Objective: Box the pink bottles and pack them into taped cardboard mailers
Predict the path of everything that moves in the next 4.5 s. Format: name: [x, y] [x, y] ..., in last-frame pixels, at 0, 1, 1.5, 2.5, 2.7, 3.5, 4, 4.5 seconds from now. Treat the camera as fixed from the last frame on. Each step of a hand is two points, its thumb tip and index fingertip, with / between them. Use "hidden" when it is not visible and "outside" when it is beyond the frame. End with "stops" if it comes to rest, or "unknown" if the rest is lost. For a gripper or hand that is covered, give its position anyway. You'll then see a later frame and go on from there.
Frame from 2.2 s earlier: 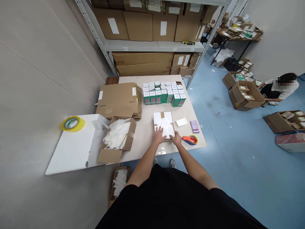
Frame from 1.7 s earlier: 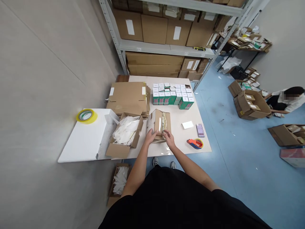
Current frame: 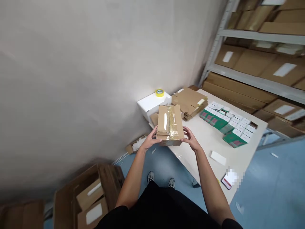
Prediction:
taped cardboard mailer: [170, 125] [111, 167] [72, 195] [72, 195] hidden hidden hidden hidden
orange and blue tape dispenser: [208, 177] [208, 177] [208, 177] [208, 177] [208, 177] [208, 177] [208, 175] [216, 168]
right hand: [180, 139]/[182, 127] [47, 195]/[46, 181] [32, 203]/[34, 189] [170, 138]/[172, 129] [190, 138]/[192, 130] [213, 162]/[217, 161] [202, 174]/[205, 172] [214, 172]/[217, 168]

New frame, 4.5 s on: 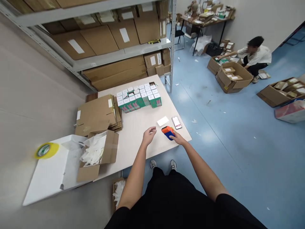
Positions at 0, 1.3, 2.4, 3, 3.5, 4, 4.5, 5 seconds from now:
orange and blue tape dispenser: [168, 132] [151, 123] [71, 164] [54, 176] [50, 175] stops
left hand: [157, 130]/[156, 128] [122, 129]/[111, 117] outside outside [76, 146]/[80, 140] [124, 115]/[125, 111] [147, 101]/[146, 101] [147, 102]/[145, 101]
right hand: [169, 136]/[168, 131] [152, 129]/[150, 126] [61, 177]/[59, 174] [55, 177]/[48, 173] [103, 139]/[101, 132] [138, 112]/[139, 106] [152, 100]/[152, 95] [151, 102]/[151, 99]

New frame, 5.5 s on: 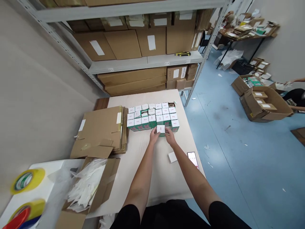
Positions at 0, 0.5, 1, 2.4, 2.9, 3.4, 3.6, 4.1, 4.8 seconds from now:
small green and white product box: [161, 130] [145, 150] [136, 173] [137, 173] [138, 173] [138, 173] [139, 172] [138, 172] [146, 176]
left hand: [160, 132]/[157, 126] [142, 153]/[139, 146] [134, 175]/[133, 166] [134, 178]/[136, 172] [135, 174]/[136, 173] unknown
right hand: [165, 134]/[164, 127] [147, 156]/[147, 146] [138, 181]/[137, 171] [140, 188]/[139, 174] [142, 187]/[141, 173] [139, 186]/[140, 173] [138, 180]/[142, 170] [142, 174]/[142, 173] [153, 176]/[152, 171]

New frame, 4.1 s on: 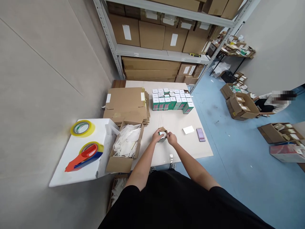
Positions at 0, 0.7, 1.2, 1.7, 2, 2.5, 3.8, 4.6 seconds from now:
small green and white product box: [163, 136] [170, 138] stops
cream bottle: [163, 135] [163, 135] [172, 137] [185, 129] [191, 125] [194, 124] [207, 120] [207, 120]
left hand: [164, 135]/[161, 130] [170, 138]/[168, 132] [171, 144]/[168, 133] [172, 144]/[168, 132] [179, 133]/[173, 121] [175, 128]/[162, 113] [197, 112]/[183, 97] [198, 110]/[179, 94]
right hand: [168, 136]/[167, 136] [176, 137]/[175, 134] [168, 142]/[170, 135] [182, 125]/[185, 120] [186, 118]/[189, 112] [194, 112]/[192, 111] [195, 126]/[187, 121] [194, 129]/[195, 108]

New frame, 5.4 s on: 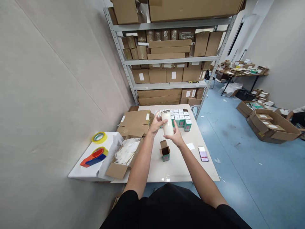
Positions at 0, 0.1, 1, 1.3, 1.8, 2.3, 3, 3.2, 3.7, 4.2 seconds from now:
cream bottle: [167, 123] [167, 124] [165, 126] [164, 127] [165, 127] [165, 128] [165, 128] [165, 127] [164, 128] [165, 134]
left hand: [167, 120]/[162, 111] [168, 121]/[161, 111] [167, 123]/[155, 110] [166, 122]/[155, 111] [166, 123]/[155, 111] [167, 123]/[155, 111] [166, 123]/[152, 111] [166, 122]/[152, 111] [166, 123]/[155, 112] [165, 128]/[165, 119]
right hand: [165, 136]/[174, 120] [165, 136]/[174, 120] [164, 136]/[174, 120] [163, 137]/[173, 121] [163, 136]/[173, 121] [163, 136]/[173, 121] [164, 136]/[173, 121] [164, 136]/[174, 121] [164, 138]/[173, 122] [164, 143]/[172, 127]

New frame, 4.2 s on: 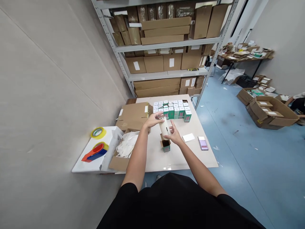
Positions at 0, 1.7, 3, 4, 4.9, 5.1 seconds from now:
cream bottle: [164, 127] [166, 143] hidden hidden hidden hidden
left hand: [164, 121]/[164, 112] [162, 142]/[162, 140] [163, 145]/[164, 142] [164, 146]/[165, 143] [165, 147]/[166, 145] [163, 147]/[163, 142]

